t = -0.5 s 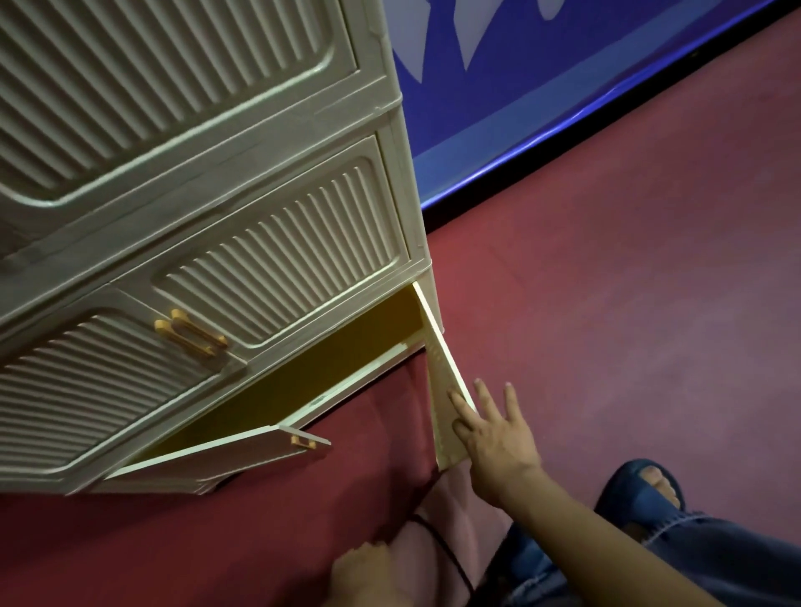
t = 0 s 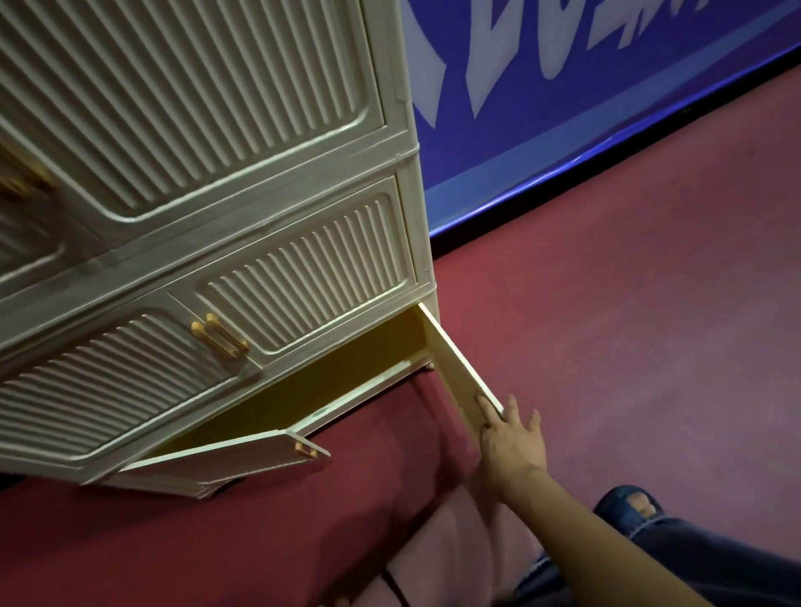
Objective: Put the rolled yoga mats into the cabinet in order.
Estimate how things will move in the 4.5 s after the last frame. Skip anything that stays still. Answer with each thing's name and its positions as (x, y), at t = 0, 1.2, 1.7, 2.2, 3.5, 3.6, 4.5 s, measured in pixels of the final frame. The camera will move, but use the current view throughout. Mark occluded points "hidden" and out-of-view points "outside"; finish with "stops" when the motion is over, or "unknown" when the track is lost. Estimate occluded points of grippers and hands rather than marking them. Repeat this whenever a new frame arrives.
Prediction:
rolled pink yoga mat: hidden (377, 480) (334, 472) (307, 474) hidden hidden hidden
cream ribbed cabinet door: hidden (460, 387) (460, 387) (460, 387) (460, 387) (460, 387) (404, 384)
cream ribbed cabinet door: (225, 459) (225, 459) (180, 511) (156, 551) (156, 551) (156, 551) (215, 505)

